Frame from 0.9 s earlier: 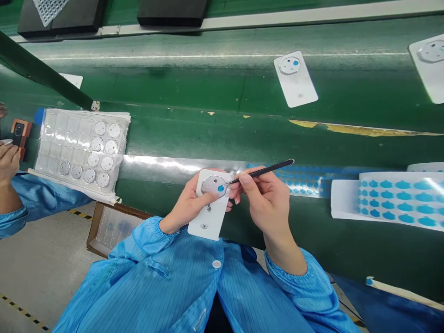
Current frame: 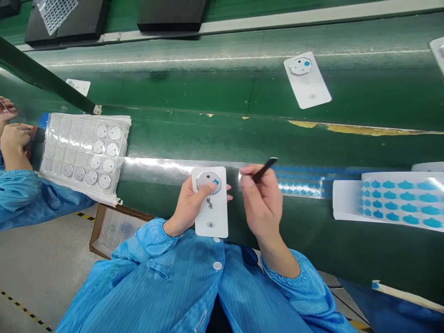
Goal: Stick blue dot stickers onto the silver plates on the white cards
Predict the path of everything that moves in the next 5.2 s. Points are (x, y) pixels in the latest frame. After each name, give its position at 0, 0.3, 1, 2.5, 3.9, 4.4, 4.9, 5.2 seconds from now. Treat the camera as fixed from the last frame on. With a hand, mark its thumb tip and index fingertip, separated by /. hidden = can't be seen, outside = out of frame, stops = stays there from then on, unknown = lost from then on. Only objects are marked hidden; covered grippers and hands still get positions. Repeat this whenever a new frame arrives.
white card with silver plate: (210, 202) (215, 200) (212, 200) (329, 70) stops
white card with silver plate: hidden hidden hidden hidden hidden hidden (149, 84) (206, 157)
black tweezers: (259, 173) (237, 177) (235, 181) (296, 84) (270, 133) (278, 133) (292, 133) (274, 152)
blue dot sticker: (215, 183) (216, 183) (217, 184) (338, 52) stops
left hand: (220, 183)/(215, 177) (223, 190)/(217, 171) (219, 186)/(214, 184) (190, 175)/(191, 171) unknown
right hand: (244, 178)/(240, 174) (220, 183)/(221, 181) (223, 187)/(217, 184) (279, 81)/(281, 88) (271, 131)/(260, 125) (272, 129)/(264, 126) (290, 128)/(266, 132) (263, 153)/(255, 158)

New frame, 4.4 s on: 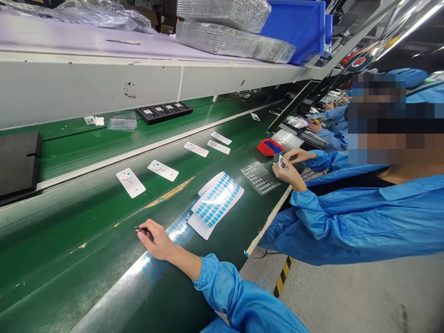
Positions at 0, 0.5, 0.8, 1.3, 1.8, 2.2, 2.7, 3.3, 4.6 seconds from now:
white card with silver plate: hidden outside (99, 308) (107, 310) (128, 313) (134, 315) (134, 313) (134, 312) (132, 306)
black tweezers: (144, 231) (150, 228) (151, 246) (149, 253) (146, 257) (146, 262) stops
blue dot sticker: hidden hidden hidden hidden (134, 289) (132, 297) (132, 296) (134, 295) (130, 284)
right hand: (138, 234)/(134, 232) (144, 231)/(139, 234) (143, 256)/(146, 256) (142, 264)/(147, 263) (139, 265)/(142, 267) (136, 273)/(141, 274) (136, 274)/(142, 275) (137, 274)/(142, 273) (139, 277)/(139, 270)

